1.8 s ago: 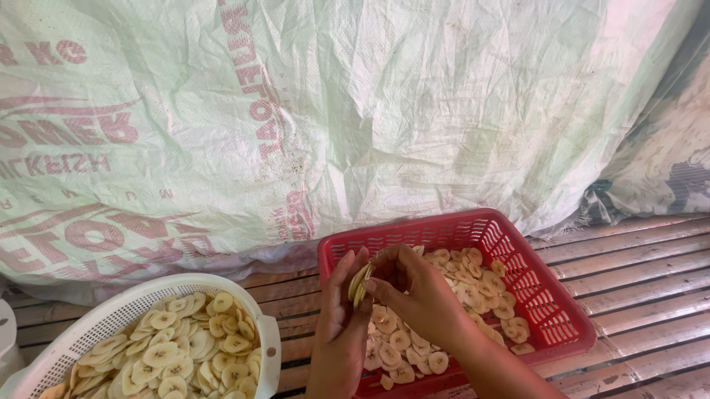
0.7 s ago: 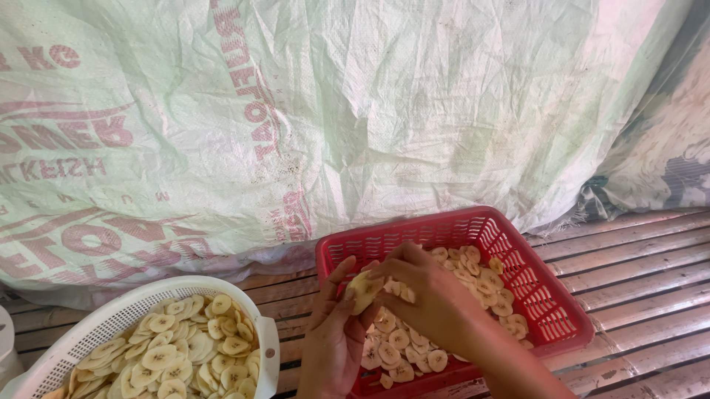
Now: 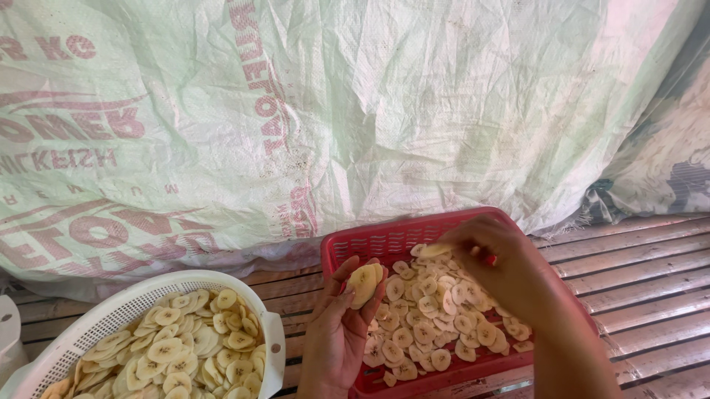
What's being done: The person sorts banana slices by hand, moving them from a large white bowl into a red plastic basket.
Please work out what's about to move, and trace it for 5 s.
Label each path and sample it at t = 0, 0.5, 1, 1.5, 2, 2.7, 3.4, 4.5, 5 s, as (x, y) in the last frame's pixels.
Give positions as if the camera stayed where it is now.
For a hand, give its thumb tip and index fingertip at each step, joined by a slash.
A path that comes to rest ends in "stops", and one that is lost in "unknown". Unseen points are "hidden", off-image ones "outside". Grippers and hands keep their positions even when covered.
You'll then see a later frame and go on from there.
stack of banana slices: (365, 284) (374, 290) (379, 294) (363, 282) (365, 291) (359, 284) (364, 285) (367, 291) (372, 289)
left hand: (348, 287)/(356, 262) (374, 297)/(376, 269) (381, 301)/(383, 278) (352, 292)/(360, 263) (345, 292)/(365, 265) (339, 287)/(356, 261) (351, 293)/(361, 262) (362, 304)/(370, 262) (360, 303)/(370, 263)
right hand: (450, 255)/(444, 245) (393, 292)/(382, 265) (390, 296)/(381, 271) (419, 284)/(414, 274) (379, 295)/(380, 274) (385, 316)/(384, 301) (374, 297)/(366, 280) (385, 302)/(374, 291) (391, 282)/(390, 273)

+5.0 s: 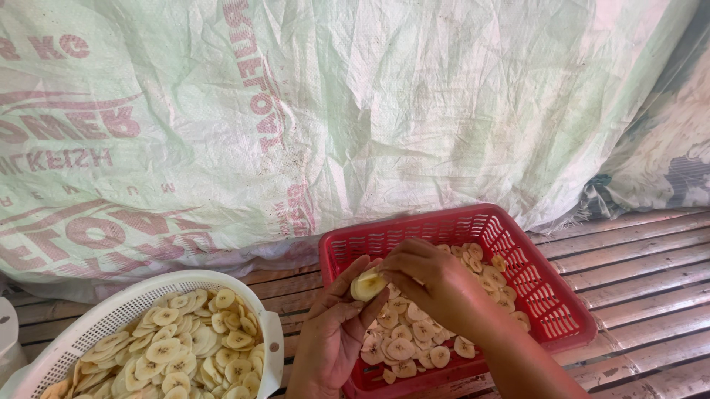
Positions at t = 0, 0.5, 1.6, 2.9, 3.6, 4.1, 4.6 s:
stack of banana slices: (367, 286) (368, 286) (351, 280) (365, 288) (366, 287) (369, 287) (375, 285)
left hand: (356, 301)/(365, 261) (366, 289)/(365, 272) (336, 280)/(343, 264) (350, 283)/(358, 266) (350, 284)/(348, 269) (354, 284)/(353, 268) (361, 288)/(354, 275)
right hand: (386, 279)/(384, 270) (404, 254)/(400, 251) (408, 271)/(402, 264) (381, 289)/(373, 275) (386, 296)/(379, 278) (386, 303)/(391, 292) (381, 289)/(372, 263)

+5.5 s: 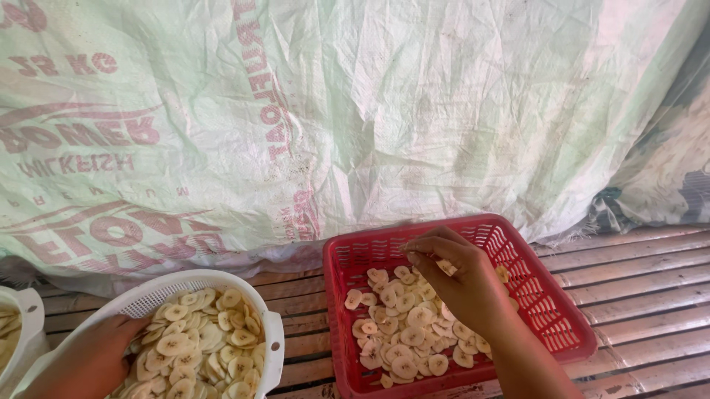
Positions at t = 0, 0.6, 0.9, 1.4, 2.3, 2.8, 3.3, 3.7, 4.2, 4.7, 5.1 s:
stack of banana slices: hidden (93, 298) (287, 279) (345, 280) (353, 275) (357, 281) (356, 284) (352, 280) (337, 274) stops
left hand: (129, 356)/(162, 312) (88, 297)/(100, 282) (277, 276)/(293, 257) (332, 290)/(341, 262) (350, 289)/(349, 260) (358, 295)/(349, 263) (354, 290)/(352, 263) (362, 294)/(351, 262) (348, 287)/(336, 255) (350, 289)/(332, 254) (350, 288)/(329, 253)
right hand: (413, 258)/(408, 248) (419, 262)/(413, 254) (380, 304)/(371, 275) (362, 305)/(352, 287) (366, 304)/(358, 280) (373, 276)/(366, 265) (414, 252)/(417, 244) (371, 296)/(374, 285) (404, 269)/(402, 261) (375, 283)/(366, 288) (367, 301)/(363, 291)

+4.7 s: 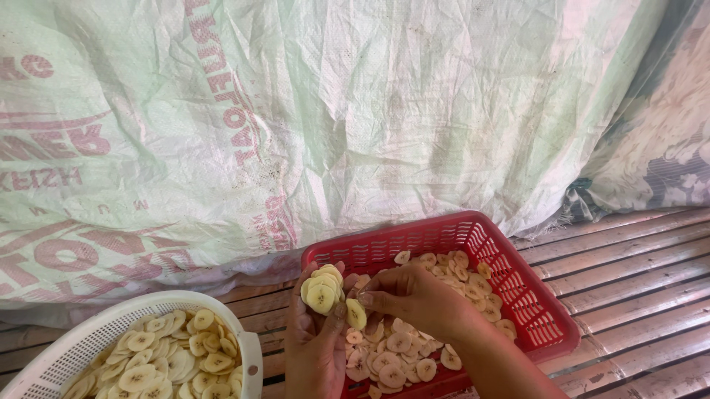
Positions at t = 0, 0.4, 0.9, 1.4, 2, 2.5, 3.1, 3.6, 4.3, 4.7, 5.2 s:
stack of banana slices: (323, 289) (322, 288) (327, 288) (348, 288) (349, 291) (352, 295) (346, 284) (350, 294) (350, 295) (354, 296) (364, 304)
left hand: (339, 305)/(317, 267) (339, 304)/(314, 266) (348, 305)/(318, 270) (346, 309)/(347, 274) (340, 303)/(346, 274) (345, 297)/(351, 283) (333, 298)/(342, 274) (339, 298)/(348, 278) (339, 300)/(345, 277) (340, 296)/(350, 281) (350, 298)/(361, 289)
right hand: (366, 296)/(356, 302) (359, 317)/(354, 306) (390, 268)/(390, 266) (365, 307)/(351, 292) (411, 253)/(397, 242) (366, 291)/(357, 276) (352, 310)/(347, 290) (366, 295)/(354, 277) (383, 274)/(380, 258) (371, 281)/(361, 266) (378, 284)/(376, 266)

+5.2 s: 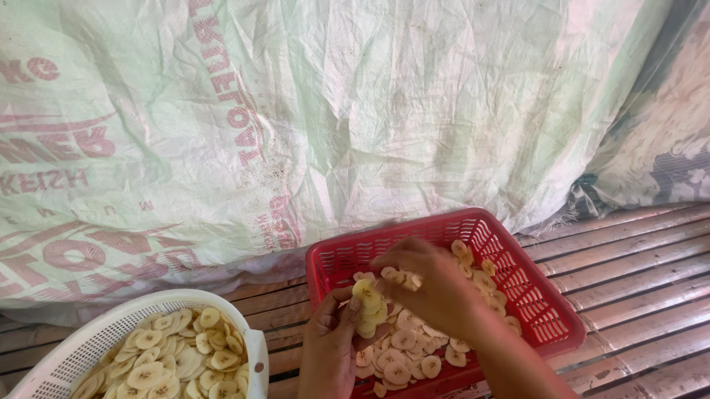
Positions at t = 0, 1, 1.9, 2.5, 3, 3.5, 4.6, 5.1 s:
stack of banana slices: (367, 305) (369, 312) (366, 301) (367, 295) (364, 302) (371, 299) (369, 304) (349, 291)
left hand: (353, 298)/(364, 290) (352, 301)/(357, 297) (359, 307)/(352, 295) (360, 312)/(350, 284) (356, 303)/(350, 285) (361, 303)/(363, 287) (360, 302)/(363, 292) (339, 297)/(340, 284)
right hand: (380, 284)/(378, 266) (392, 279)/(385, 267) (382, 312)/(368, 295) (401, 265)/(394, 258) (374, 309)/(361, 293) (387, 270)/(377, 256) (376, 295)/(366, 280) (393, 281)/(387, 270)

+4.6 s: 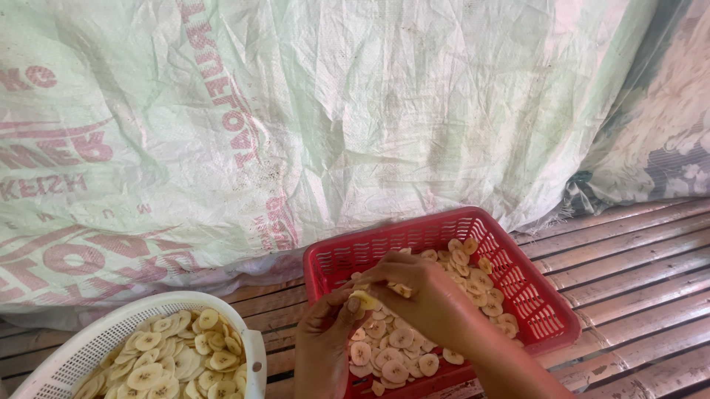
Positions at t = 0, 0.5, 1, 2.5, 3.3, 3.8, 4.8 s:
stack of banana slices: (363, 300) (343, 288) (339, 288) hidden hidden hidden hidden
clump of banana slices: hidden hidden hidden hidden hidden (106, 336) (346, 293)
left hand: (354, 299)/(358, 289) (334, 294)/(335, 282) (327, 295)/(331, 279) (353, 321)/(337, 287) (128, 362)/(171, 323) (92, 339)/(105, 312) (336, 296)/(335, 273)
right hand: (369, 292)/(359, 277) (387, 277)/(380, 267) (370, 286)/(368, 265) (382, 279)/(375, 272) (395, 264)/(391, 258) (396, 268)/(390, 263) (374, 279)/(365, 268)

